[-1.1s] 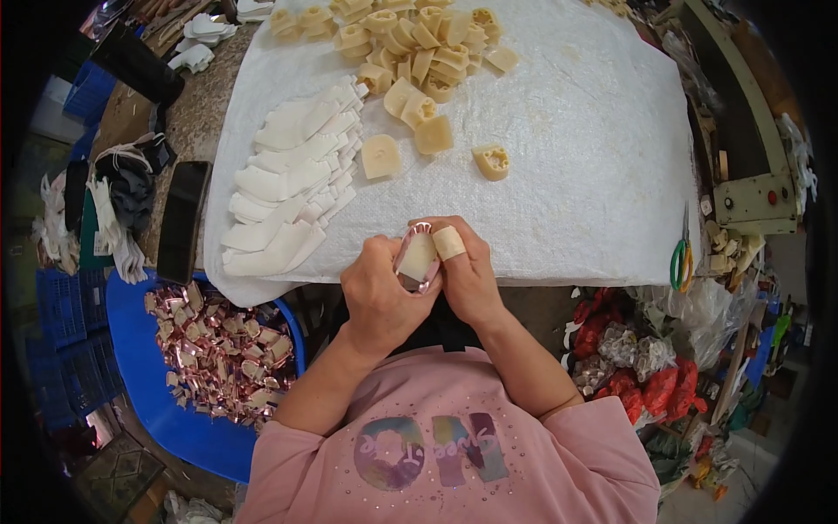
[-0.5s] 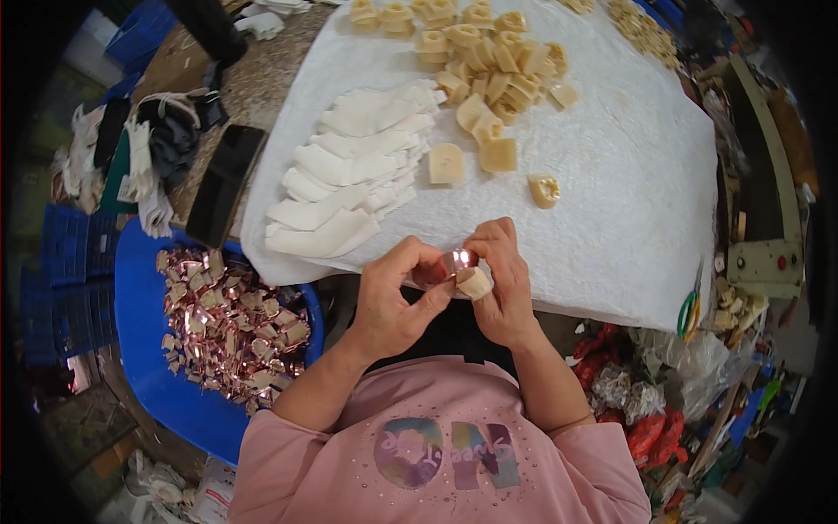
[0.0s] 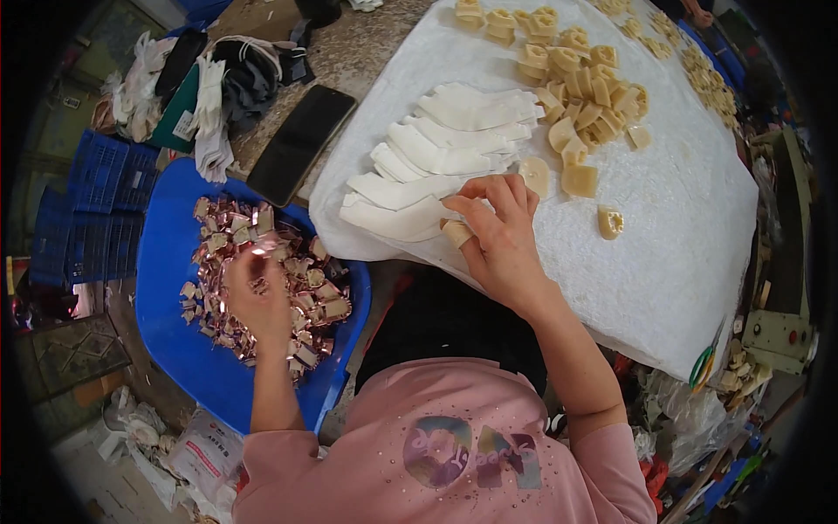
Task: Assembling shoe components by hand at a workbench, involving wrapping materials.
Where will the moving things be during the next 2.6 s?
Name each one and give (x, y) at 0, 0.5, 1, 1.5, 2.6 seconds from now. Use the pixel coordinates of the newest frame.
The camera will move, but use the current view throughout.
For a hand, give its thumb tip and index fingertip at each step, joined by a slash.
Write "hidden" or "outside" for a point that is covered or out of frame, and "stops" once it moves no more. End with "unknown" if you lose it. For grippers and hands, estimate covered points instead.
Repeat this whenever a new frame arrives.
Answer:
curved white wrapping strip: (397, 220) (382, 229) (511, 218) (516, 244) (539, 266)
beige plastic heel block: (610, 221) (610, 221) (610, 221) (600, 219) (568, 301)
left hand: (270, 262)/(259, 250) (346, 230)/(362, 197) (473, 250)/(477, 209) (508, 237)/(522, 229) (530, 278)/(550, 269)
right hand: (458, 232)/(450, 208) (419, 228)/(414, 219) (531, 257)/(544, 247) (591, 229)/(608, 208) (560, 296)/(593, 290)

